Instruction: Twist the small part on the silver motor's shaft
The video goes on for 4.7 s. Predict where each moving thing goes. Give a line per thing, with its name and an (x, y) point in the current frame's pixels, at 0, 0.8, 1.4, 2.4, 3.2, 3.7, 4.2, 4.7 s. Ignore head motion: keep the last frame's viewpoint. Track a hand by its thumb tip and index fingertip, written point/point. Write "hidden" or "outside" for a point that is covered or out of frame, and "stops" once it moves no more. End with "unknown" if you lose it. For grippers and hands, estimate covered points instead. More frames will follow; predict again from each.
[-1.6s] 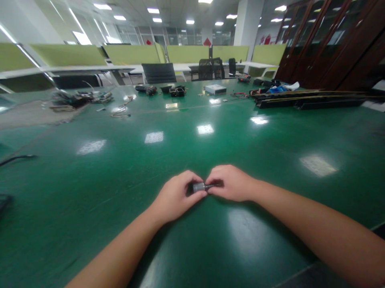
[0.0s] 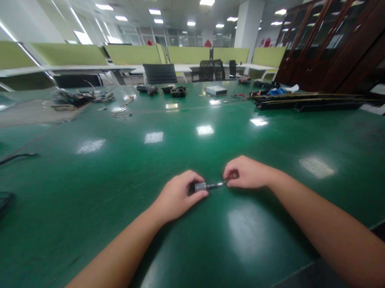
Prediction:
small dark shaft nut: (227, 181) (211, 184) (211, 183) (215, 184) (222, 183) (229, 180) (211, 185) (212, 185)
right hand: (229, 185)/(226, 183) (212, 188)/(209, 186) (214, 188)/(209, 184) (217, 188)/(213, 187) (224, 187)/(221, 185) (231, 185)/(228, 183) (213, 189)/(210, 187) (214, 188)/(210, 187)

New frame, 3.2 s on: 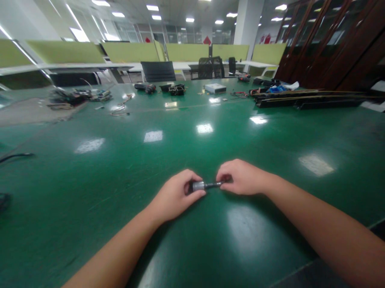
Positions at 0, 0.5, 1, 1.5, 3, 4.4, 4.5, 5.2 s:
small dark shaft nut: (220, 183) (227, 180) (209, 186) (209, 185) (211, 184) (223, 182) (216, 184) (209, 184)
right hand: (222, 187)/(219, 186) (229, 185)/(226, 184) (210, 190)/(208, 187) (211, 189)/(207, 187) (213, 188)/(210, 187) (223, 186)/(220, 185) (218, 187)/(215, 185) (211, 188)/(208, 185)

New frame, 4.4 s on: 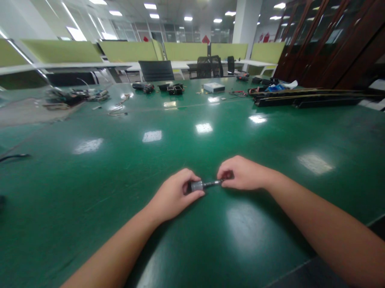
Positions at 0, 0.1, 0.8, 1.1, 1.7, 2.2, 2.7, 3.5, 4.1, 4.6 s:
small dark shaft nut: (222, 181) (216, 183) (208, 183) (208, 184) (209, 184) (211, 184) (218, 183) (225, 180) (211, 184) (208, 183)
right hand: (222, 185)/(219, 184) (217, 186)/(214, 184) (210, 187)/(207, 184) (209, 187)/(207, 186) (211, 187)/(208, 186) (213, 188)/(210, 186) (220, 186)/(216, 185) (228, 184)/(224, 183) (213, 188)/(210, 186) (210, 187)/(206, 185)

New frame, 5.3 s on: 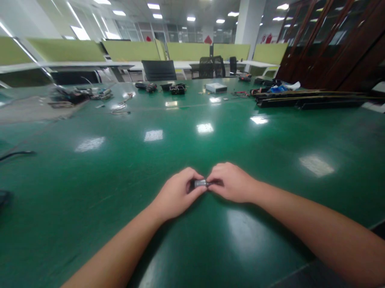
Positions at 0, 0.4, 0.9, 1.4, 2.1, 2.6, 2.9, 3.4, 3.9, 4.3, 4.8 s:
small dark shaft nut: (209, 184) (212, 184) (219, 184) (226, 182) (209, 184) (209, 185) (209, 184) (212, 184) (215, 184) (218, 183) (225, 184)
right hand: (209, 188)/(208, 187) (213, 188)/(211, 186) (221, 187)/(219, 186) (228, 185)/(225, 184) (213, 188)/(209, 186) (210, 188)/(207, 186) (210, 188)/(207, 186) (212, 188)/(209, 186) (216, 188)/(213, 186) (219, 188)/(216, 186) (227, 187)/(224, 187)

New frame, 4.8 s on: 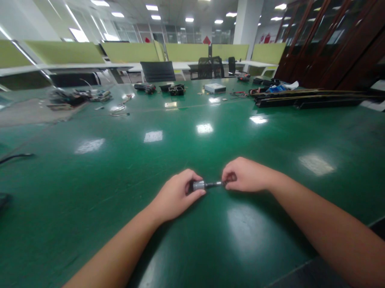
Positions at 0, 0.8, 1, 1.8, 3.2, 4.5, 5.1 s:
small dark shaft nut: (226, 183) (209, 182) (209, 182) (208, 183) (220, 183) (210, 183) (210, 183)
right hand: (227, 187)/(224, 187) (209, 187)/(207, 185) (212, 187)/(208, 182) (210, 187)/(208, 184) (221, 186)/(219, 185) (212, 187)/(210, 185) (211, 189)/(209, 184)

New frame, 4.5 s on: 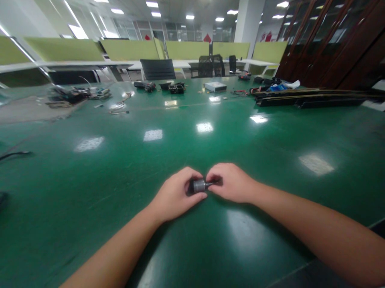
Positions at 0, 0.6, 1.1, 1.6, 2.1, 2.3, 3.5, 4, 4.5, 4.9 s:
small dark shaft nut: (209, 184) (208, 184) (207, 185) (208, 185) (212, 184) (214, 185) (222, 183) (208, 184) stops
right hand: (211, 188)/(209, 185) (209, 190)/(207, 185) (208, 188)/(207, 186) (210, 188)/(209, 186) (213, 188)/(211, 186) (216, 188)/(214, 186) (221, 187)/(219, 185) (210, 189)/(206, 186) stops

